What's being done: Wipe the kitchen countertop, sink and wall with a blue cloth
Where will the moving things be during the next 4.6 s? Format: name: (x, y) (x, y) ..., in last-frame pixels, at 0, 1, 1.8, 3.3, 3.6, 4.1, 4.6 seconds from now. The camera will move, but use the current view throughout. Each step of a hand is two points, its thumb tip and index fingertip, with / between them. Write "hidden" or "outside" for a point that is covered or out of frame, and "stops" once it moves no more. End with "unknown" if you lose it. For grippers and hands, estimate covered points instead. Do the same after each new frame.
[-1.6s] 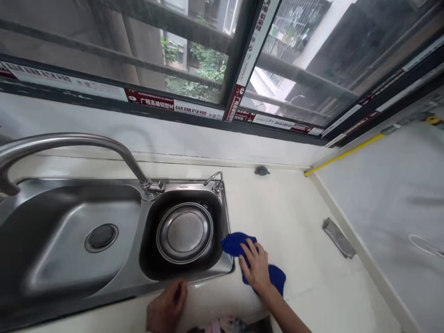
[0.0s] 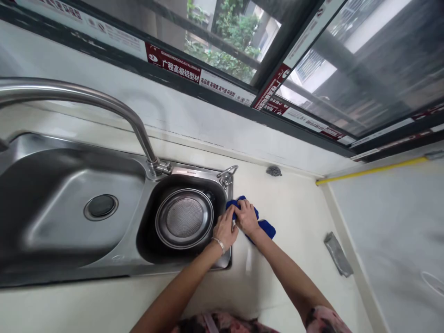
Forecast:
blue cloth: (251, 217) (252, 214) (253, 204) (253, 230) (257, 246) (259, 252) (256, 239)
left hand: (233, 227)/(233, 207) (238, 208)/(235, 190) (240, 193)/(233, 179) (235, 238)/(236, 218) (233, 259)/(237, 246) (236, 282)/(240, 261) (224, 241)/(234, 222)
right hand: (237, 215)/(231, 206) (237, 194)/(231, 187) (234, 181)/(231, 176) (236, 227)/(231, 215) (234, 253)/(230, 235) (237, 273)/(230, 251) (237, 228)/(230, 218)

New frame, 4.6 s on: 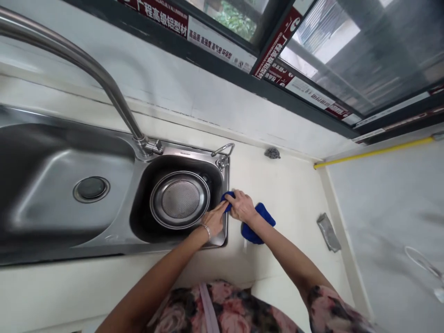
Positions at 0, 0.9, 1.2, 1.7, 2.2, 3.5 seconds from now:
blue cloth: (250, 219) (252, 230) (253, 237) (251, 239) (252, 238) (270, 242)
left hand: (218, 221)/(228, 203) (213, 242)/(229, 236) (212, 244)/(227, 243) (211, 242)/(223, 245) (210, 251)/(220, 247) (261, 234)/(255, 220)
right hand: (231, 209)/(225, 199) (230, 243)/(224, 228) (228, 251)/(224, 236) (224, 256)/(222, 241) (228, 260)/(221, 242) (317, 252)/(309, 243)

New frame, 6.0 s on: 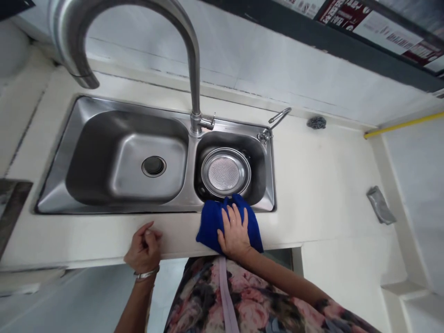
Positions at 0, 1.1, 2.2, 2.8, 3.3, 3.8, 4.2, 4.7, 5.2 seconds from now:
blue cloth: (229, 227) (154, 225) (240, 213) (281, 210) (285, 193) (285, 172) (283, 149) (308, 141) (327, 155)
left hand: (147, 230)/(148, 223) (130, 251)/(117, 238) (243, 222)/(243, 205) (283, 211)/(278, 195) (286, 191)/(280, 175) (284, 169)/(283, 155) (289, 145)/(287, 133) (315, 143)/(316, 134) (334, 157)/(340, 152)
right hand: (216, 231)/(221, 210) (138, 246)/(132, 225) (230, 233)/(228, 214) (269, 220)/(264, 206) (273, 200)/(268, 186) (274, 177)/(271, 162) (278, 152)/(278, 137) (301, 145)/(308, 130) (321, 154)/(328, 144)

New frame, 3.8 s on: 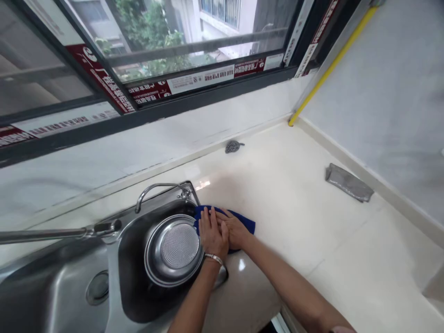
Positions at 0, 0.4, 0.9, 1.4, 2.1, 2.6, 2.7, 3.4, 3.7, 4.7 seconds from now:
blue cloth: (223, 225) (213, 198) (235, 172) (264, 172) (289, 190) (285, 213) (283, 219) (332, 279) (376, 319) (406, 252)
left hand: (221, 222)/(212, 208) (215, 191)/(209, 180) (242, 170)/(241, 160) (270, 171)/(274, 161) (294, 191)/(304, 183) (287, 215)/(301, 208) (284, 222)/(298, 214) (334, 289)/(350, 276) (384, 332)/(410, 326) (420, 251)/(443, 256)
right hand: (215, 237)/(203, 223) (210, 205)/(200, 192) (232, 179)/(228, 164) (257, 174)/(258, 162) (279, 190)/(284, 177) (266, 210)/(277, 197) (263, 217)/(273, 202) (316, 284)/(318, 261) (348, 309)/(362, 290) (384, 237)/(404, 232)

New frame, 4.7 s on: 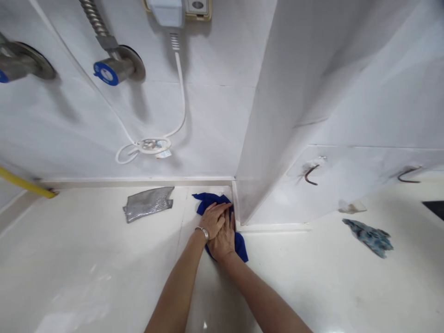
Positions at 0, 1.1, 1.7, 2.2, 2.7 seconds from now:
blue cloth: (221, 225) (204, 214) (207, 268) outside outside
left hand: (222, 217)/(231, 204) (212, 209)/(209, 195) (212, 263)/(207, 240) (211, 320)/(207, 289) outside
right hand: (206, 230)/(211, 211) (200, 225)/(195, 204) (191, 294)/(184, 262) outside outside

